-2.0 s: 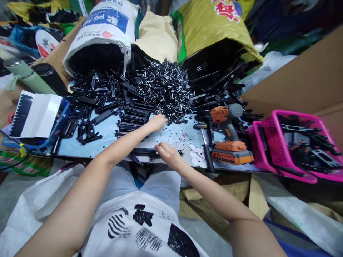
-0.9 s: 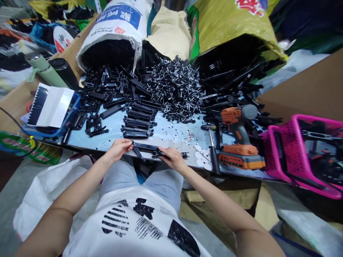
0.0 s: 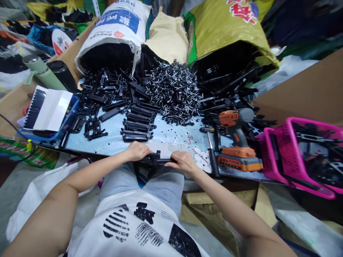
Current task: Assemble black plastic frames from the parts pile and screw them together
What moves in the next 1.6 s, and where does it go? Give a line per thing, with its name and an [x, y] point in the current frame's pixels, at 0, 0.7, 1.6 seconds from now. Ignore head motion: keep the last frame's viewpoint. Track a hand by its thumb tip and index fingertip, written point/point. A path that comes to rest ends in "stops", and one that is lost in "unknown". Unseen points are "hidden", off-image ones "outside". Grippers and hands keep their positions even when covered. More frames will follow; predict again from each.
left hand: [153, 152]/[147, 153] [148, 151]/[141, 155] [147, 144]/[140, 148]
right hand: [165, 164]/[174, 161] [152, 164]/[154, 153] [151, 159]/[152, 148]

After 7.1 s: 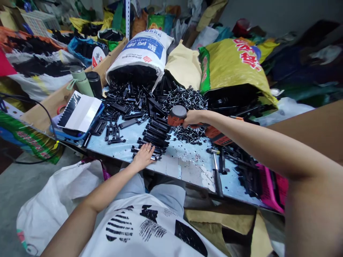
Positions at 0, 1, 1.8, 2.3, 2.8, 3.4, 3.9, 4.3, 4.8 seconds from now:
orange cordless drill: [194, 121] [192, 138] [192, 155] [249, 167] [246, 167] [217, 165] [236, 167] [247, 168] [245, 166]
left hand: [155, 161]/[154, 146] [156, 161]/[154, 146] [155, 161]/[154, 146] [159, 160]/[157, 156] [150, 158]/[149, 153] [138, 155]/[138, 153] stops
right hand: [184, 127]/[186, 125] [182, 146]/[183, 144] [181, 164]/[179, 160] [233, 155]/[234, 157] [241, 151]/[252, 152] [204, 157]/[213, 150] [223, 159]/[227, 154] [235, 158]/[238, 155] [191, 137]/[189, 134]

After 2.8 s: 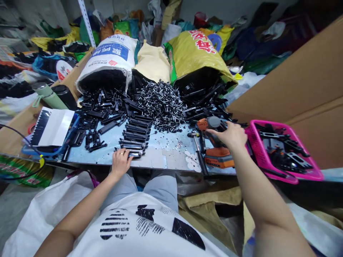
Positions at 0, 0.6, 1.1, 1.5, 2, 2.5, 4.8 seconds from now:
orange cordless drill: [215, 141] [194, 146] [209, 143] [220, 142] stops
batch of black plastic frames: [137, 134] [137, 134] [137, 134] [137, 134] [137, 134] [135, 137] [79, 222]
white woven sack: [48, 211] [48, 211] [48, 211] [48, 211] [48, 211] [48, 211] [63, 236]
left hand: [131, 155]/[129, 151] [118, 156]/[119, 154] [119, 155]/[119, 153] [119, 155]/[119, 152] [119, 154]/[118, 153] [118, 154]/[118, 153] [57, 208]/[58, 208]
right hand: [208, 128]/[218, 126] [181, 142]/[189, 134] [198, 139]/[201, 134] [208, 135]/[211, 133] [162, 126]/[162, 124] [140, 126]/[137, 122] [82, 187]/[84, 181]

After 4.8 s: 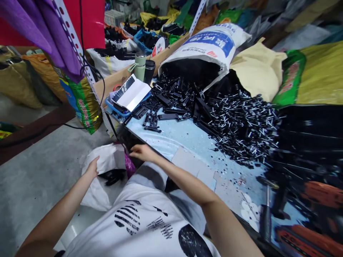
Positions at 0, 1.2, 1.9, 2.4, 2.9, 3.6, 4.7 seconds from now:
white woven sack: [103, 177] [141, 156] stops
black plastic frame arm: hidden [212, 162] [215, 163] [202, 158] [203, 168] [195, 161] [200, 163]
short black plastic link: hidden [202, 150] [211, 156] [199, 152] hidden hidden hidden
left hand: [105, 155]/[105, 155] [206, 152]/[207, 146] [213, 156]/[216, 150] [199, 153]/[200, 144] [197, 161]/[207, 163] [200, 165]/[202, 162] [200, 163]/[202, 152]
right hand: [132, 153]/[132, 149] [219, 152]/[211, 144] [219, 158]/[214, 147] [210, 153]/[207, 144] [293, 139]/[283, 143] [212, 179]/[214, 176] [215, 168]/[214, 167]

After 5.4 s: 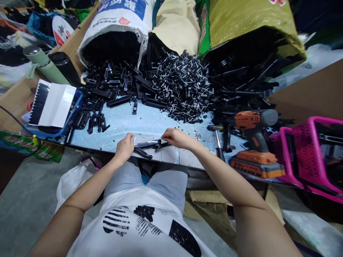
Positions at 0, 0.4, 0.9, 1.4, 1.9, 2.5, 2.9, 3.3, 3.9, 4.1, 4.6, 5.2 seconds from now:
black plastic frame arm: [146, 145] [148, 145] [146, 145] [149, 143] [149, 149] [150, 150] [146, 152] [146, 152] [153, 152] [154, 150] [167, 184] [146, 114]
long black plastic base strip: [165, 145] [165, 145] [164, 145] [167, 145] [171, 153] [172, 155] [171, 155] [171, 157] [171, 156] [171, 154] [174, 189] [147, 117]
short black plastic link: [135, 108] [135, 108] [135, 108] [135, 108] [135, 108] [135, 108] [135, 108] [135, 108] [135, 108] [135, 108] [135, 108] [138, 115]
left hand: [132, 137]/[132, 138] [133, 140]/[135, 138] [130, 142]/[133, 135] [136, 141]/[137, 138] [138, 138]/[139, 136] [143, 139]/[137, 131] [144, 157]/[139, 159] [146, 156]/[143, 151] [152, 145]/[147, 148] [155, 146]/[145, 147] [167, 173]/[166, 158] [138, 106]/[131, 103]
right hand: [164, 139]/[161, 141] [164, 139]/[163, 144] [160, 140]/[159, 139] [162, 145]/[162, 145] [164, 154]/[163, 154] [166, 151]/[164, 145] [137, 152]/[133, 144] [149, 159]/[146, 146] [166, 159]/[174, 157] [169, 159]/[176, 158] [167, 152]/[154, 143] [158, 99]/[160, 96]

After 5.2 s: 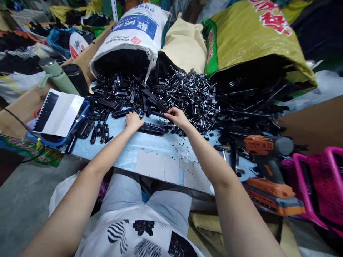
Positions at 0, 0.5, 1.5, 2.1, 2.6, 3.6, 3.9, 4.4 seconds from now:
black plastic frame arm: [160, 114] [180, 158] [168, 159] [165, 159] [173, 163] [178, 167] [180, 165] [171, 162]
short black plastic link: [142, 130] [145, 140] [153, 158] [155, 158] [157, 160] [166, 178] [166, 179] [161, 160]
left hand: [143, 120]/[136, 117] [145, 142]/[147, 136] [154, 161]/[156, 153] [158, 160]/[162, 150] [164, 163]/[163, 155] [161, 182]/[166, 179] [157, 180]/[165, 183] [163, 164]/[168, 154]
right hand: [164, 115]/[166, 112] [180, 163]/[183, 153] [167, 161]/[164, 151] [166, 165]/[164, 149] [168, 172]/[172, 151] [176, 174]/[174, 171] [176, 173]/[173, 171] [170, 168]/[170, 151]

